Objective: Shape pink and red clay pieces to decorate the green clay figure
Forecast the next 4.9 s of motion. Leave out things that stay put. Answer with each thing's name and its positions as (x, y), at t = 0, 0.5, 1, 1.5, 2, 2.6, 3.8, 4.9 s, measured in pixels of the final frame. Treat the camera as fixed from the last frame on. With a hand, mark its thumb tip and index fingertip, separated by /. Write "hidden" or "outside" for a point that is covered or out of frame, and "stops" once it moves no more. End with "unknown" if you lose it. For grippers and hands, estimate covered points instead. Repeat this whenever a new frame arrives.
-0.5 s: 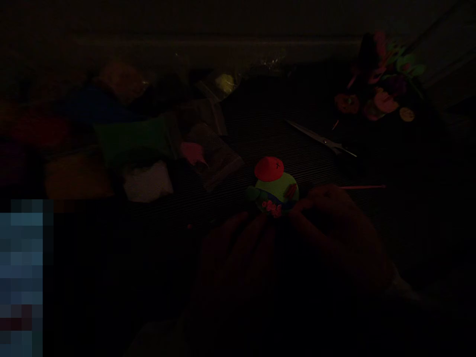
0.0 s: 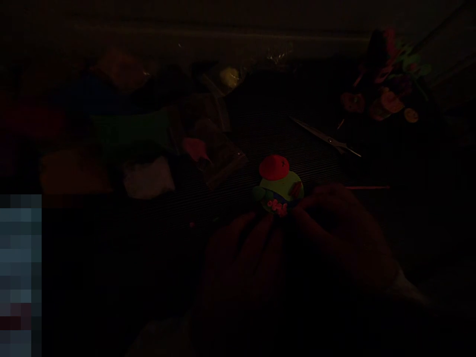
thin pink sculpting stick: (361, 187) (361, 187) (361, 187) (361, 187) (352, 187) hidden (350, 230) (349, 231)
left hand: (275, 254)/(283, 233) (276, 253)/(285, 234) (279, 256)/(284, 232) (275, 254)/(283, 232) (273, 248)/(279, 226) (272, 246)/(277, 220) stops
right hand: (298, 212)/(296, 213) (296, 214)/(294, 213) (318, 217)/(313, 213) (373, 211)/(362, 195) (346, 190)/(342, 186) (442, 199)/(432, 180) (329, 221)/(329, 227) (326, 222)/(324, 225)

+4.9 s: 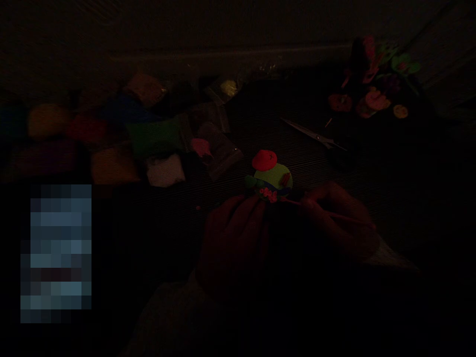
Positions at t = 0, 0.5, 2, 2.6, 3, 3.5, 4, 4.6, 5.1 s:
thin pink sculpting stick: (326, 212) (326, 212) (326, 211) (333, 213) (333, 212) (340, 176) (325, 197) (318, 184) (327, 177)
right hand: (306, 205)/(307, 208) (302, 206)/(304, 210) (305, 205)/(307, 208) (314, 204)/(315, 211) (316, 201)/(315, 208) (339, 186)/(319, 190) (307, 196)/(300, 189) (333, 204)/(309, 194) unknown

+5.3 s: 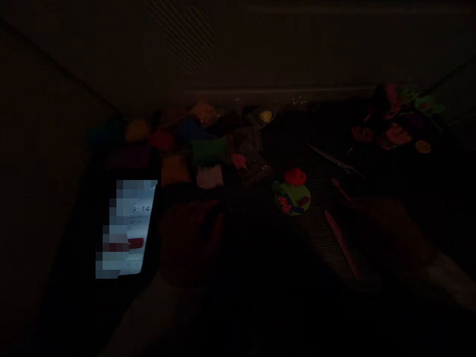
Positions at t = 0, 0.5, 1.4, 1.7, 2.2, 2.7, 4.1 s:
thin pink sculpting stick: (348, 197) (347, 197) (349, 200) (352, 202) (352, 202) (351, 206) (373, 227)
left hand: (224, 217)/(220, 203) (231, 216)/(231, 210) (269, 244)/(275, 231) (276, 246)/(279, 238) (258, 192)/(257, 174) unknown
right hand: (355, 223)/(342, 205) (358, 220)/(354, 201) (363, 208)/(358, 196) (370, 206)/(362, 194) (372, 205)/(361, 193) (375, 206)/(364, 196) unknown

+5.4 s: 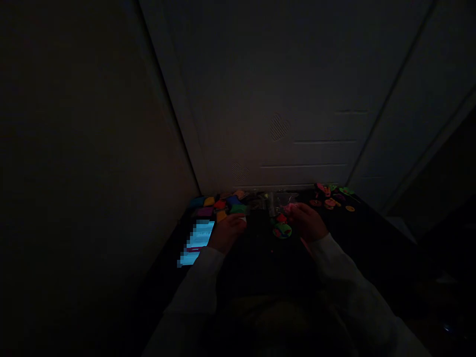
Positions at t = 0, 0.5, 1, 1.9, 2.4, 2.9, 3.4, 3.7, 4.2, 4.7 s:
clear bag of pink clay: (283, 205) (266, 202) (264, 211) stops
small pink clay piece: (243, 219) (251, 234) (264, 247) (268, 241) (272, 243) hidden hidden hidden hidden hidden
left hand: (247, 224)/(245, 221) (254, 232)/(254, 234) (266, 248)/(266, 247) (268, 242)/(264, 230) (269, 241)/(268, 235) (262, 238)/(260, 227) (240, 233)/(242, 228) stops
right hand: (292, 207)/(289, 210) (271, 200)/(271, 204) (272, 197)/(273, 197) (280, 238)/(276, 237) (276, 246)/(273, 241) (274, 249)/(271, 246) (274, 275)/(269, 253) (275, 273)/(272, 250) (275, 255)/(273, 251) (280, 258)/(273, 255)

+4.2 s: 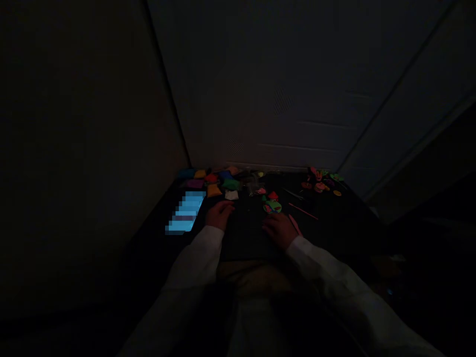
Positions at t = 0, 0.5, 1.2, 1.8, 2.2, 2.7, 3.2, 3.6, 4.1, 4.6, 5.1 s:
right hand: (264, 229)/(262, 225) (268, 231)/(261, 228) (262, 232)/(261, 231) (263, 244)/(259, 228) (266, 240)/(262, 225) (286, 213)/(283, 202) (285, 213)/(281, 204) (280, 219)/(276, 215) (258, 249)/(255, 232) (256, 250)/(253, 230) (255, 254)/(252, 233)

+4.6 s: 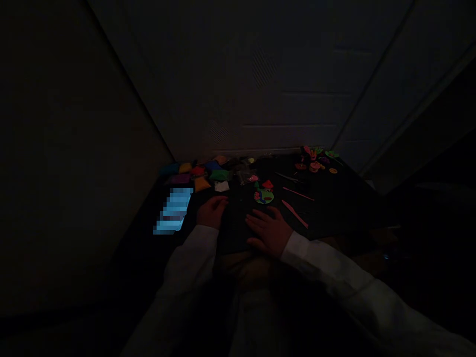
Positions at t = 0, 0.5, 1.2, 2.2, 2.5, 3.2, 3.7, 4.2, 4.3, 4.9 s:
right hand: (250, 240)/(246, 220) (250, 245)/(246, 223) (252, 238)/(250, 218) (255, 234)/(253, 216) (253, 245)/(249, 225) (253, 239)/(251, 221) (251, 242)/(247, 226) (247, 245)/(243, 228) (244, 243)/(241, 227) (259, 225)/(256, 222)

